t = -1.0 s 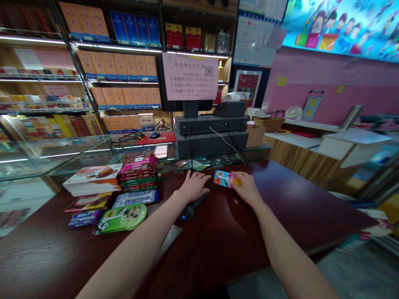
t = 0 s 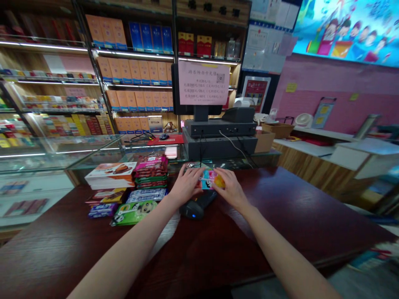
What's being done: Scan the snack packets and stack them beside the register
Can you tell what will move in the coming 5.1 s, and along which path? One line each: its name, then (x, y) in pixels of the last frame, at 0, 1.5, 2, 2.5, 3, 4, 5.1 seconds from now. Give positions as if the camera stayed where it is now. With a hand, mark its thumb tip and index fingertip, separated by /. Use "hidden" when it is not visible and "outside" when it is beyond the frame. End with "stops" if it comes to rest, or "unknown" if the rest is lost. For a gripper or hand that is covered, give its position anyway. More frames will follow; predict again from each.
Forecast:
colorful candy pack with yellow duck: (211, 179) (173, 181) (172, 182) (176, 180) (175, 184) (174, 187) (166, 185)
left hand: (202, 190)/(205, 169) (164, 193)/(158, 173) (162, 193)/(161, 183) (159, 188)/(162, 181) (160, 189)/(161, 175) (163, 199)/(161, 178) (155, 195)/(154, 176)
right hand: (214, 183)/(212, 170) (188, 188)/(188, 168) (188, 188)/(187, 172) (193, 179)/(190, 171) (193, 180)/(191, 173) (192, 184)/(190, 177) (201, 190)/(193, 184)

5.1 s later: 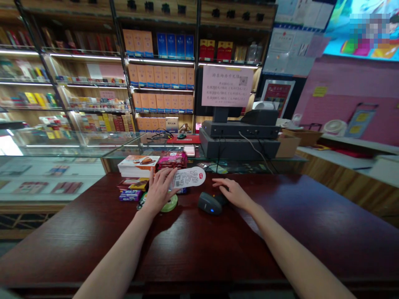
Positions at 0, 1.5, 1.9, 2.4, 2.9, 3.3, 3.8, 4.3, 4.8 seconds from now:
colorful candy pack with yellow duck: (187, 178) (182, 174) (182, 174) (182, 174) (181, 173) (180, 173) (182, 173) stops
black handheld barcode scanner: (213, 203) (199, 199) (196, 199) (197, 200) (209, 204) (212, 204) (213, 211) stops
left hand: (176, 187)/(177, 169) (172, 182)/(168, 164) (173, 183)/(168, 165) (171, 182)/(168, 166) (170, 182)/(167, 166) (169, 182)/(166, 166) (171, 182)/(167, 166) (176, 186)/(172, 168) (173, 183)/(169, 164)
right hand: (220, 187)/(212, 181) (208, 203)/(200, 190) (205, 205)/(199, 194) (208, 205)/(201, 193) (219, 207)/(210, 197) (222, 208)/(213, 198) (225, 199)/(212, 189) (206, 175)/(203, 170) (200, 176)/(198, 173)

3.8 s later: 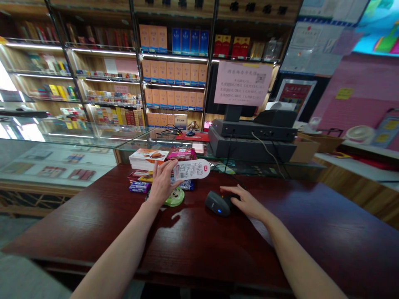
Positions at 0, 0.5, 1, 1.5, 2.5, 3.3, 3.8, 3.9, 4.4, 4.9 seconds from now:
colorful candy pack with yellow duck: (191, 169) (195, 174) (193, 172) (181, 173) (168, 188) (169, 191) stops
left hand: (179, 178)/(177, 161) (184, 182)/(182, 164) (181, 178)/(179, 159) (168, 176)/(168, 161) (148, 194)/(152, 188) (149, 193)/(152, 188) (150, 192)/(153, 186) (150, 192)/(153, 186) (148, 187)/(150, 182) (143, 175)/(145, 167)
right hand: (233, 199)/(220, 188) (215, 173)/(212, 168) (209, 174)/(206, 171) (197, 176)/(195, 172) (185, 197)/(178, 187) (186, 202)/(177, 190) (188, 201)/(178, 189) (188, 200)/(178, 188) (201, 185)/(191, 175) (232, 182)/(225, 175)

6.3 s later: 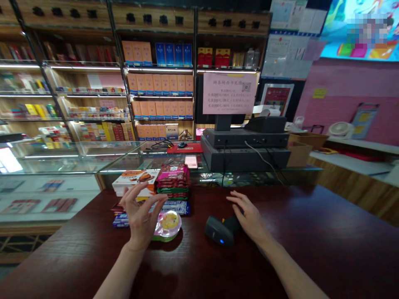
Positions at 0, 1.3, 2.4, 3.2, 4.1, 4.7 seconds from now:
left hand: (163, 196)/(163, 197) (186, 155)/(191, 150) (173, 150)/(178, 148) (161, 178)/(159, 172) (166, 177)/(164, 172) (164, 178)/(166, 174)
right hand: (235, 204)/(226, 199) (234, 208)/(223, 204) (235, 209)/(223, 204) (211, 192)/(202, 184) (187, 182)/(182, 172) (188, 183)/(182, 174)

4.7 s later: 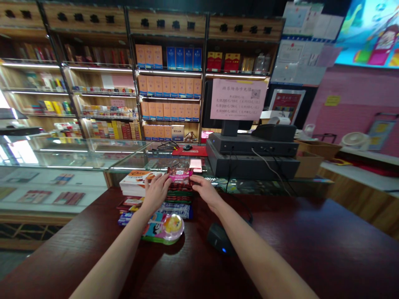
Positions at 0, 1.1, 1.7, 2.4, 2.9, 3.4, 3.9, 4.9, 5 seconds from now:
pink and maroon chocolate packet: (179, 174) (206, 183) (207, 192) (206, 199) (207, 201) (205, 203) (205, 204) (187, 189) (186, 189)
left hand: (169, 181)/(171, 176) (191, 199)/(196, 183) (190, 201)/(195, 192) (191, 197)/(187, 191) (202, 212)/(196, 181) (196, 212)/(196, 185) (196, 212)/(198, 186) (182, 200)/(179, 177) (181, 200)/(178, 177)
right hand: (193, 187)/(187, 178) (224, 205)/(218, 187) (226, 203)/(221, 193) (222, 197)/(222, 201) (222, 195)/(222, 199) (220, 197)/(220, 200) (220, 198)/(219, 200) (240, 247)/(223, 227) (240, 246)/(224, 229)

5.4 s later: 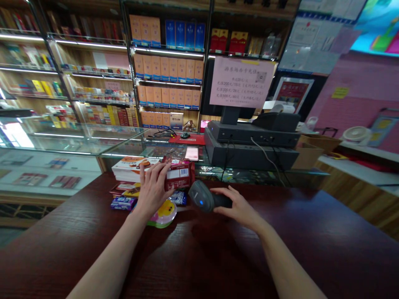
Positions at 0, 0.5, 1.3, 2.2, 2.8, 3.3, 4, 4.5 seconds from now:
black handheld barcode scanner: (209, 198) (208, 196) (202, 226) (187, 228) (191, 226) stops
pink and maroon chocolate packet: (178, 175) (178, 174) (179, 176) (182, 179) (195, 189) (195, 188) (211, 183) (234, 184)
left hand: (171, 185)/(171, 163) (170, 185)/(170, 164) (173, 186)/(171, 165) (176, 188)/(175, 166) (185, 195)/(189, 173) (184, 196)/(188, 171) (193, 180)/(199, 173) (218, 182)/(219, 186)
right hand: (214, 211)/(210, 193) (212, 208)/(209, 191) (212, 238)/(203, 218) (196, 243)/(189, 218) (208, 193)/(206, 184) (205, 193)/(202, 189) (223, 186)/(221, 192) (255, 188)/(247, 182)

